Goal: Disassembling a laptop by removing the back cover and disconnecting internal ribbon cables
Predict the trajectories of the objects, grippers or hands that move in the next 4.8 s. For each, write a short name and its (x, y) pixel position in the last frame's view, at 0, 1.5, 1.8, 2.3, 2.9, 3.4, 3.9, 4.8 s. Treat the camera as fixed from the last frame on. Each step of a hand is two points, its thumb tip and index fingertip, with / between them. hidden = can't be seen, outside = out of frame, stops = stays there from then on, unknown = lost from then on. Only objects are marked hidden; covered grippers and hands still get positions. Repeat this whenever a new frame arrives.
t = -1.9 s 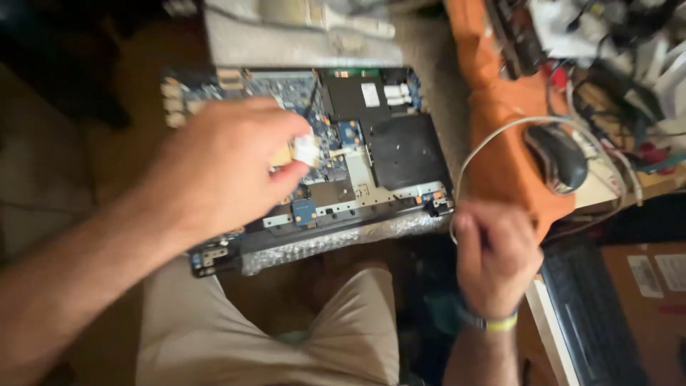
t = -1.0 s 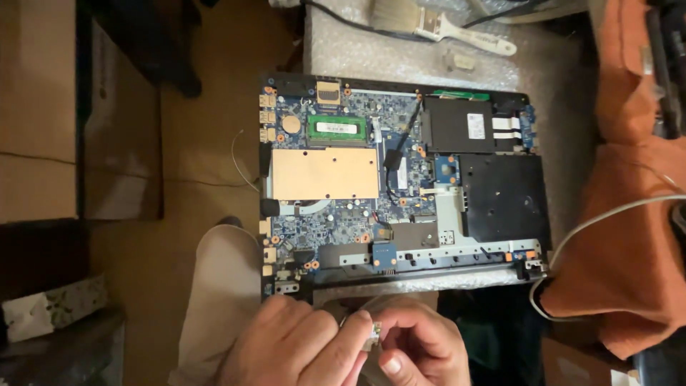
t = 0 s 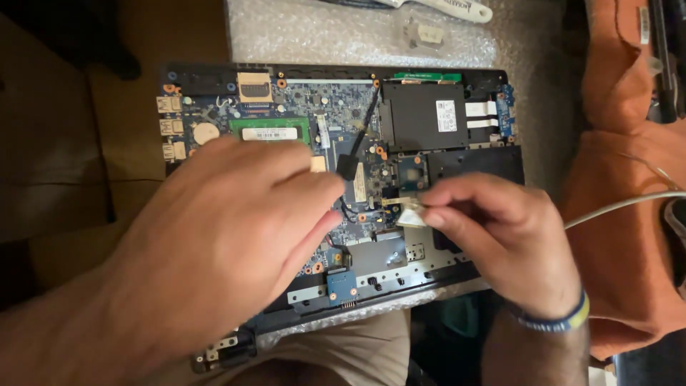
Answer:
small wireless card with white label: (412, 214) (391, 221) (391, 221) (390, 220) hidden hidden hidden (389, 219)
black antenna wires with tape: (347, 166) (350, 157) (350, 158) (351, 158) (350, 162) (349, 164) (348, 164) (353, 146)
left hand: (337, 215)/(303, 224) (329, 234)/(368, 221) (334, 238)/(370, 223) (324, 242)/(362, 226) (341, 236)/(364, 233) (349, 232)/(371, 229) (351, 235)/(367, 238) (325, 221)/(344, 222)
right hand: (429, 218)/(430, 206) (404, 211)/(399, 205) (403, 208)/(397, 206) (399, 206)/(395, 202) (405, 222)/(397, 201) (392, 238)/(398, 199) (389, 235)/(394, 201) (434, 256)/(435, 226)

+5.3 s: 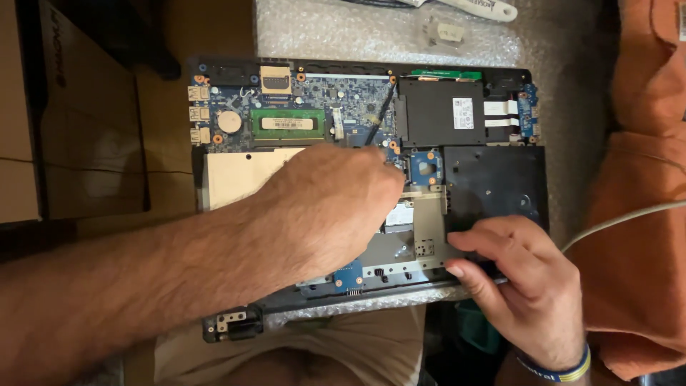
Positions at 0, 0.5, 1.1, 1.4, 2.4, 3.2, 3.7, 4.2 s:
black antenna wires with tape: (369, 142) (368, 141) (365, 142) (363, 140) (357, 141) (352, 138) (355, 146) (353, 153)
left hand: (350, 214)/(358, 208) (337, 212)/(348, 225) (335, 214)/(353, 221) (337, 222)/(350, 221) (343, 219)/(348, 212) (341, 208)/(381, 164) (356, 208)/(369, 200) (356, 252)/(343, 255)
right hand: (452, 264)/(455, 239) (450, 265)/(452, 243) (456, 272)/(459, 252) (457, 274)/(459, 253) (467, 285)/(467, 261) (419, 247)/(408, 216) stops

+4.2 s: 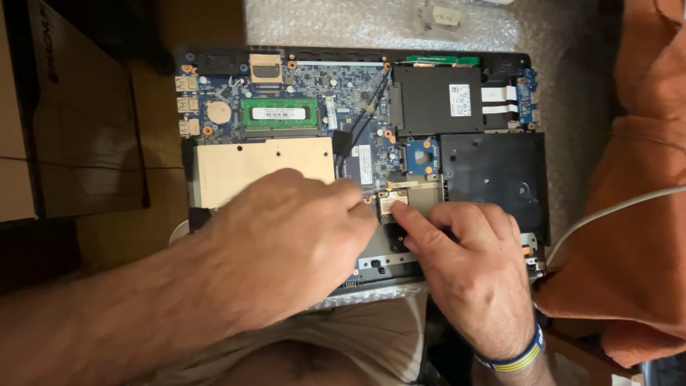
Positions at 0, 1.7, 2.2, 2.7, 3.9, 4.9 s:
green and black screwdriver: hidden hidden hidden hidden (543, 286) (504, 370)
right hand: (414, 232)/(400, 203) outside outside outside (545, 300)/(569, 294) outside/(530, 365)

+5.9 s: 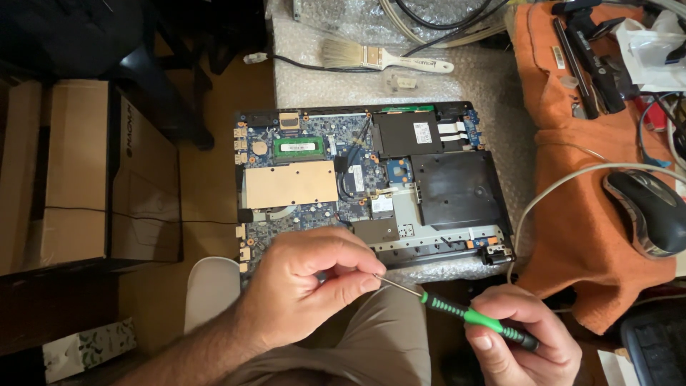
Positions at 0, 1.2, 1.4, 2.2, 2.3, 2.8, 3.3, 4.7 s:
green and black screwdriver: (463, 313) (457, 320) (453, 317) (497, 277) (494, 274) (485, 265) (481, 236) (448, 207)
black antenna wires with tape: (344, 164) (344, 164) (344, 164) (360, 147) (361, 150) (356, 152) stops
left hand: (377, 278)/(379, 272) (380, 294)/(382, 292) (377, 286)/(378, 289) (341, 191)/(342, 200) (347, 194)/(349, 199) (349, 193)/(350, 201) (350, 185)/(361, 189) (343, 207)/(348, 208)
right hand: (475, 329)/(484, 306) (469, 337)/(480, 307) (468, 329)/(471, 311) (514, 288)/(516, 280) (508, 282)/(512, 278) (498, 275)/(506, 265) (488, 244)/(503, 237) (454, 215)/(469, 202)

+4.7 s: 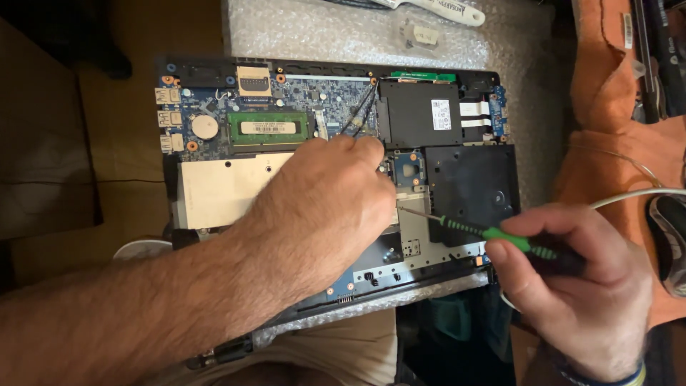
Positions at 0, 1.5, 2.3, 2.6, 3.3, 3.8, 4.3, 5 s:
green and black screwdriver: (485, 233) (460, 191) (465, 195) (457, 198) (459, 204) (512, 184) (553, 288) (535, 293)
left hand: (337, 214)/(346, 219) (349, 217)/(350, 213) (340, 218)/(350, 213) (371, 268)/(351, 221) (332, 211)/(321, 230) (320, 209)/(333, 204) (346, 212)/(336, 203) (344, 200)/(339, 200)
right hand: (493, 246)/(515, 232) (453, 198)/(482, 179) (437, 210)/(523, 196) (442, 213)/(465, 174) (458, 215)/(475, 189) (503, 199)/(524, 175) (593, 312)/(601, 300) (567, 317)/(569, 311)

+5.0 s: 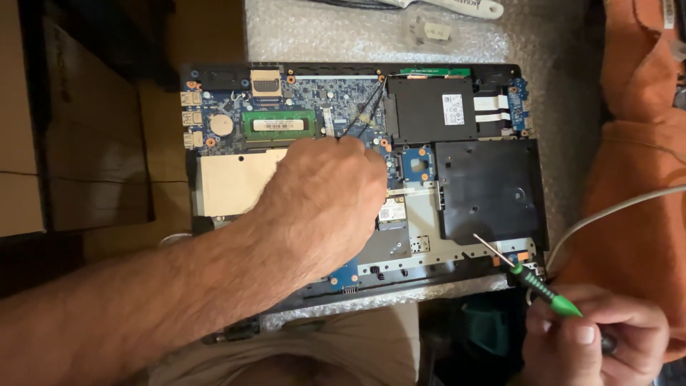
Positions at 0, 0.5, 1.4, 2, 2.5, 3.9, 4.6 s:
green and black screwdriver: (549, 294) (518, 283) (521, 288) (517, 288) (514, 288) (512, 281) (499, 261)
black antenna wires with tape: (352, 131) (350, 137) (355, 125) (348, 145) (349, 140) stops
left hand: (350, 195)/(345, 194) (335, 197)/(364, 196) (365, 182)/(365, 193) (337, 187)/(367, 191) (340, 199)/(344, 207) (329, 193)/(343, 207) (350, 190)/(359, 210)
right hand: (583, 320)/(588, 315) (542, 300)/(556, 299) (553, 307)/(562, 299) (548, 306)/(556, 299) (544, 305)/(555, 299) (539, 297)/(555, 292) (518, 278)/(538, 274)

